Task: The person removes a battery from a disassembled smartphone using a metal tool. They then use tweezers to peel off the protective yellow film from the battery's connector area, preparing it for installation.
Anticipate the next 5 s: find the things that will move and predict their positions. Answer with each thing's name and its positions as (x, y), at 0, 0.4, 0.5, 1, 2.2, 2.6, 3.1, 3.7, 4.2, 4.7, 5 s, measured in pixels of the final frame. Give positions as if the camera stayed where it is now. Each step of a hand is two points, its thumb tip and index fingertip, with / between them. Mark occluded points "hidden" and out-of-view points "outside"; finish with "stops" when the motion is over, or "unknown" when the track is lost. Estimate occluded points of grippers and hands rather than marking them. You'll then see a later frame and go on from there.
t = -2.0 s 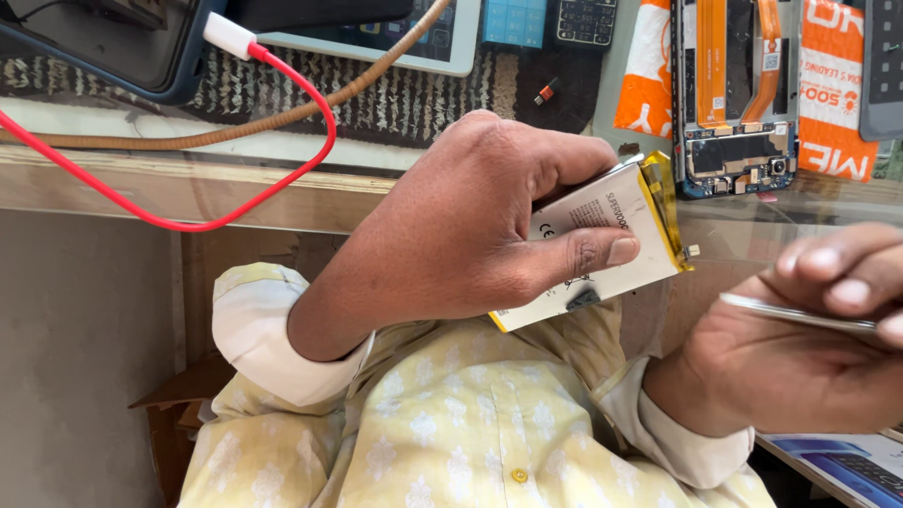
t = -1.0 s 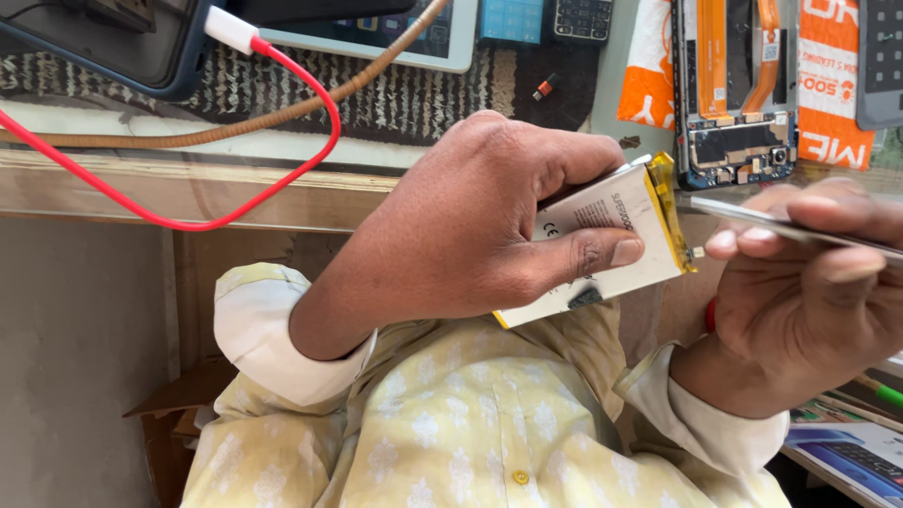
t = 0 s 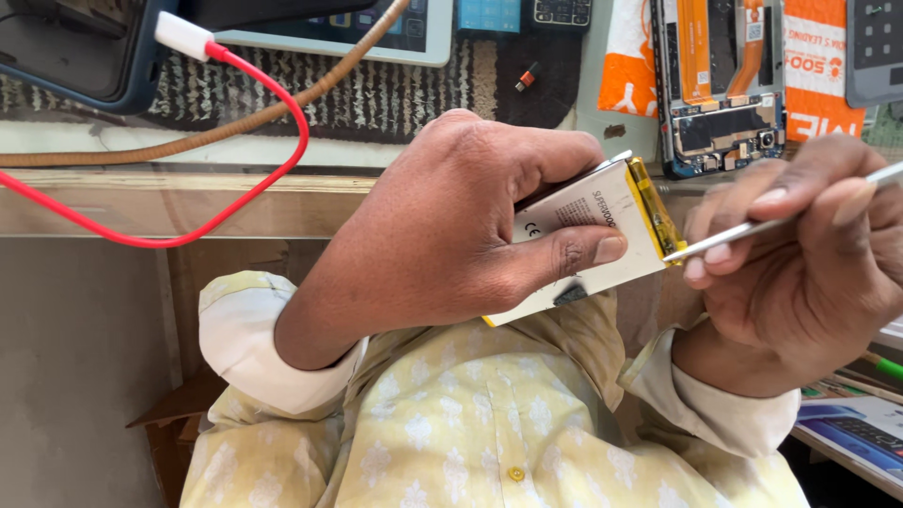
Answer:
white phone battery with yellow tape: (576, 243) (574, 250) (575, 252) (565, 241) (556, 209) (561, 217) (571, 221) (552, 225) (533, 223) (519, 248) (529, 354)
metal tweezers: (783, 219) (790, 174) (790, 170) (770, 254) (689, 217) (681, 231) (725, 294) (779, 234) (667, 192) (657, 284) (651, 332)
left hand: (613, 249)/(572, 211) (611, 261)/(548, 226) (608, 264)/(548, 231) (600, 249)/(571, 216) (586, 202)/(541, 191) (588, 212)/(552, 187) (594, 216)/(554, 190) (573, 225)/(540, 210) (553, 212)/(479, 216) (521, 196)/(509, 231) (542, 290)/(485, 323)
right hand: (863, 193)/(776, 234) (867, 141)/(773, 211) (869, 128)/(773, 210) (886, 197)/(789, 236) (652, 194)/(668, 172) (661, 181)/(692, 197) (697, 195)/(732, 198) (678, 187)/(700, 175) (632, 211)/(636, 194) (778, 227)/(768, 243) (745, 326)/(728, 321)

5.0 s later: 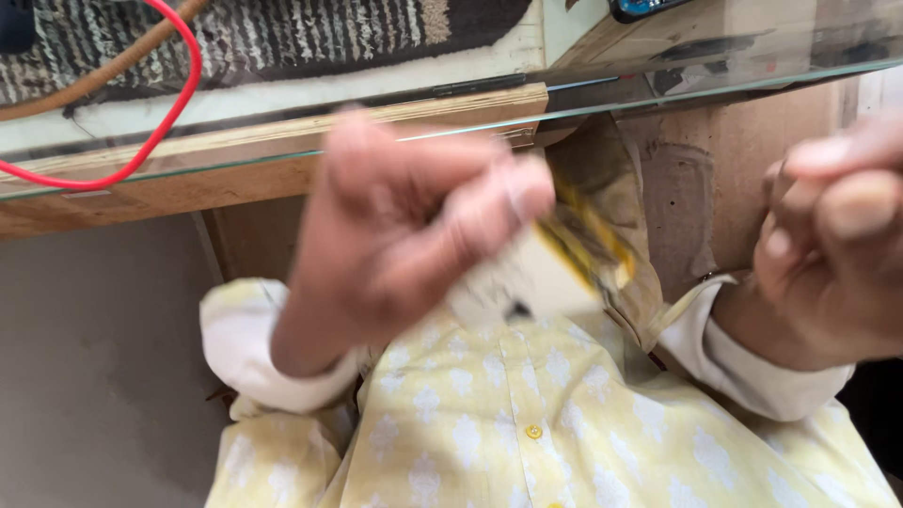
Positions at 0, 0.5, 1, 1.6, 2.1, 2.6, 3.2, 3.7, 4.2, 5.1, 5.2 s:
white phone battery with yellow tape: (525, 261) (560, 280) (534, 297) (552, 314) (556, 319) (555, 314) (566, 291) (557, 283) (556, 289) (548, 328) (545, 324)
metal tweezers: (695, 222) (694, 314) (637, 256) (636, 234) (601, 215) (747, 256) (631, 296) (608, 301) (619, 307) (647, 229) (645, 234)
left hand: (527, 172)/(470, 233) (568, 209)/(532, 263) (533, 237)/(514, 287) (558, 299)/(554, 298) (561, 308)/(549, 314) (568, 291)/(550, 301) (576, 300)/(552, 290) (565, 282)/(539, 285) (566, 288)/(540, 294) (566, 306)/(555, 312) (561, 300)/(551, 305)
right hand: (831, 199)/(806, 200) (621, 287)/(632, 235) (597, 281)/(605, 271) (629, 269)/(601, 253) (583, 259)/(583, 258) (646, 247)/(659, 242) (611, 270)/(619, 242) (588, 260)/(595, 236) (593, 276)/(595, 249) (609, 275)/(601, 269) (606, 268)/(595, 255)

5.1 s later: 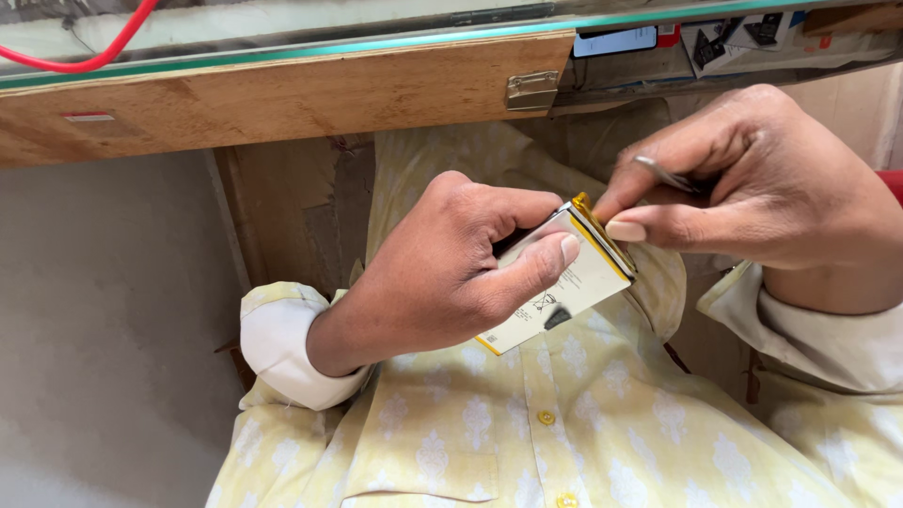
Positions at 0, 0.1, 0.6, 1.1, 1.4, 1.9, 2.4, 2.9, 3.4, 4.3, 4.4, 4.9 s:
white phone battery with yellow tape: (550, 277) (548, 271) (548, 268) (551, 274) (553, 266) (565, 249) (560, 184) (559, 174) (559, 144) (550, 147) (546, 151) (534, 167)
metal tweezers: (669, 176) (667, 179) (661, 193) (653, 192) (688, 185) (812, 298) (840, 185) (843, 169) (825, 153) (789, 148) (776, 166) (757, 156)
left hand: (570, 246)/(558, 257) (566, 239)/(555, 250) (569, 237)/(551, 247) (575, 242)/(562, 256) (567, 236)/(551, 253) (581, 193)/(545, 238) (580, 106)/(587, 130) (578, 83)/(568, 126) (574, 46)/(577, 86) (562, 11)/(588, 71) (567, 15)/(589, 73) (545, 13)/(587, 103)
right hand: (622, 227)/(614, 222) (620, 215)/(609, 203) (630, 238)/(631, 222) (628, 240)/(627, 239) (645, 223)/(645, 217) outside/(796, 248) (825, 195)/(837, 157) (842, 186)/(837, 133) (838, 171)/(831, 121) (829, 139)/(820, 116) (828, 145)/(818, 120) (811, 156)/(804, 130)

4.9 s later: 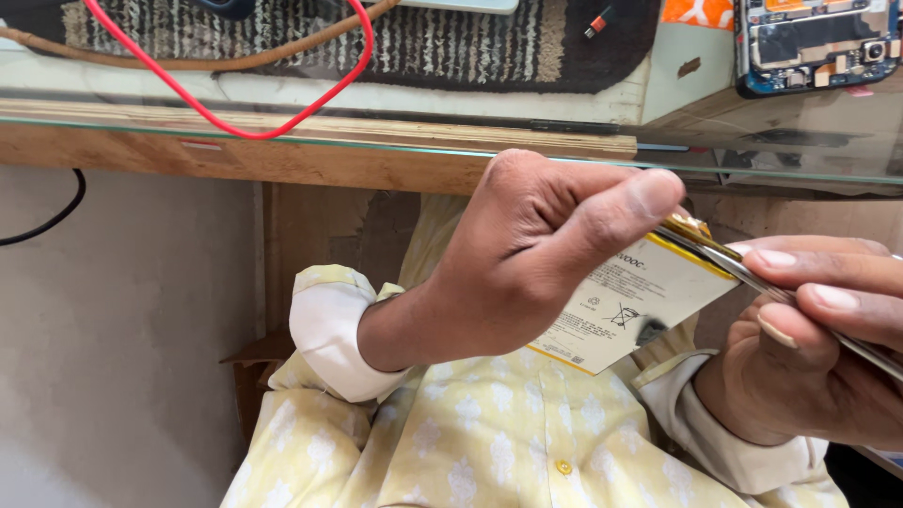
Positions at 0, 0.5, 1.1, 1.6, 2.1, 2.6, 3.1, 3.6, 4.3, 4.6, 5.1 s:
white phone battery with yellow tape: (624, 291) (606, 282) (609, 282) (617, 279) (615, 277) (617, 286) (625, 307) (625, 332) (616, 344) (621, 337) (626, 342)
metal tweezers: (797, 302) (782, 282) (787, 283) (793, 298) (822, 287) (822, 336) (816, 349) (817, 352) (817, 293) (829, 338) (818, 297)
left hand: (659, 193)/(669, 245) (604, 202)/(659, 229) (609, 194)/(653, 223) (615, 205)/(664, 227) (594, 207)/(653, 226) (580, 226)/(651, 235) (591, 257)/(652, 260) (643, 285)/(657, 286) (657, 295)/(648, 311) (662, 295)/(656, 303) (666, 304)/(664, 309)
right hand: (845, 315)/(837, 287) (823, 307)/(813, 278) (836, 309)/(825, 279) (852, 316)/(839, 285) (886, 334)/(869, 278) (822, 330)/(834, 305) (794, 333)/(821, 309) (849, 356)/(818, 323) (742, 327)/(717, 306) (746, 341)/(740, 312) (744, 335)/(728, 305)

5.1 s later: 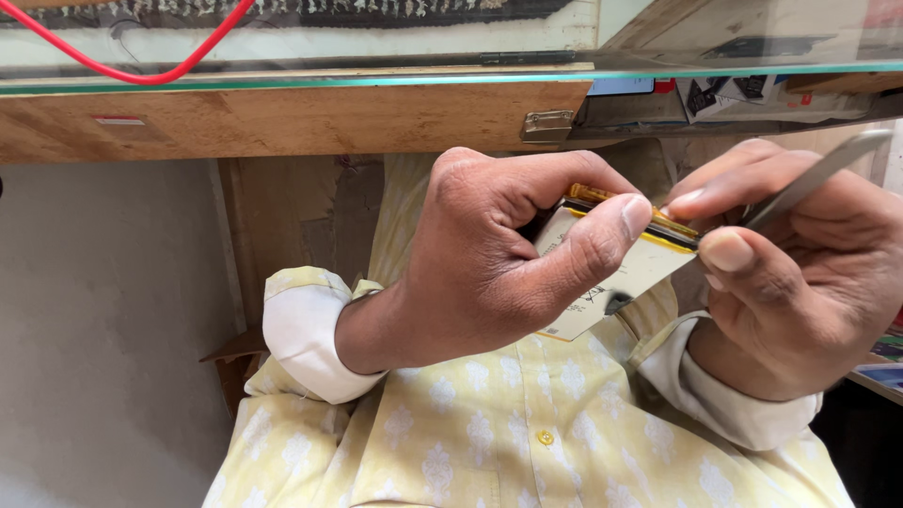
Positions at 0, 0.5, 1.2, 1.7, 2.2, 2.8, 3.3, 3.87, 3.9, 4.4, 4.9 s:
white phone battery with yellow tape: (600, 265) (602, 274) (607, 271) (603, 274) (601, 270) (626, 246) (617, 270) (605, 265) (605, 264) (575, 263) (558, 289)
metal tweezers: (804, 186) (783, 212) (790, 169) (788, 184) (777, 182) (836, 233) (766, 209) (780, 169) (781, 171) (688, 187) (669, 215)
left hand: (639, 210)/(638, 221) (651, 228)/(624, 239) (657, 216)/(627, 231) (649, 206)/(630, 233) (644, 210)/(630, 235) (649, 215)/(632, 219) (637, 196)/(598, 237) (618, 237)/(632, 219) (618, 238)/(630, 219) (629, 266)/(605, 255) (614, 290)/(595, 277)
right hand: (726, 240)/(707, 214) (699, 237)/(701, 236) (733, 235)/(700, 254) (737, 226)/(694, 252) (778, 231)/(729, 233) (875, 252)/(799, 236) (688, 258)/(688, 272) (725, 232)/(705, 258) (720, 229)/(702, 256) (695, 254)/(661, 260) (682, 263)/(644, 288)

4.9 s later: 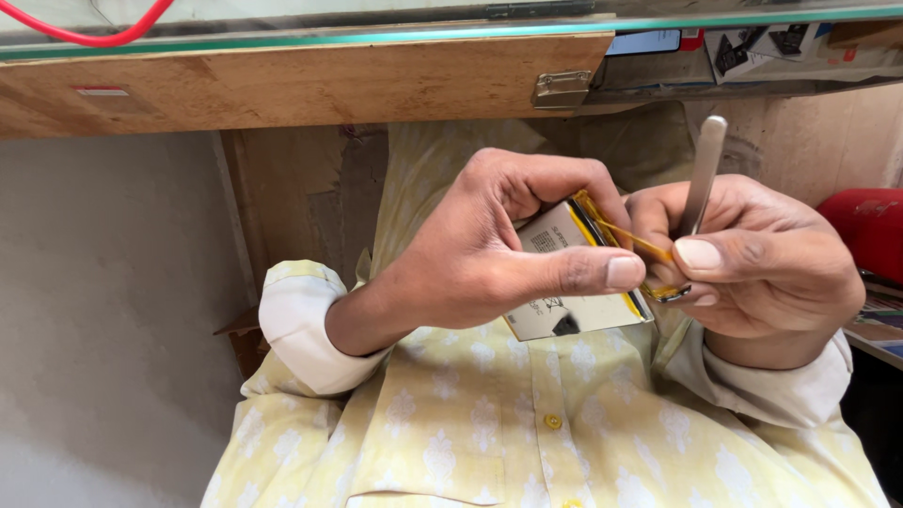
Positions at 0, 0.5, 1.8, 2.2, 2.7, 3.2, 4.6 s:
white phone battery with yellow tape: (571, 271) (576, 255) (589, 257) (595, 253) (605, 255) (599, 270) (587, 255)
metal tweezers: (700, 186) (704, 165) (748, 196) (778, 202) (835, 228) (796, 205) (668, 196)
left hand: (636, 275)/(614, 259) (622, 249)/(611, 239) (613, 233)/(608, 235) (635, 233)/(627, 228) (649, 231)/(636, 227) (656, 274)/(639, 261) (629, 280)/(602, 232)
right hand: (713, 241)/(667, 267) (701, 233)/(666, 254) (679, 257)/(643, 251) (682, 244)/(658, 232) (731, 231)/(740, 202) (707, 226)/(685, 197) (627, 205)/(653, 205)

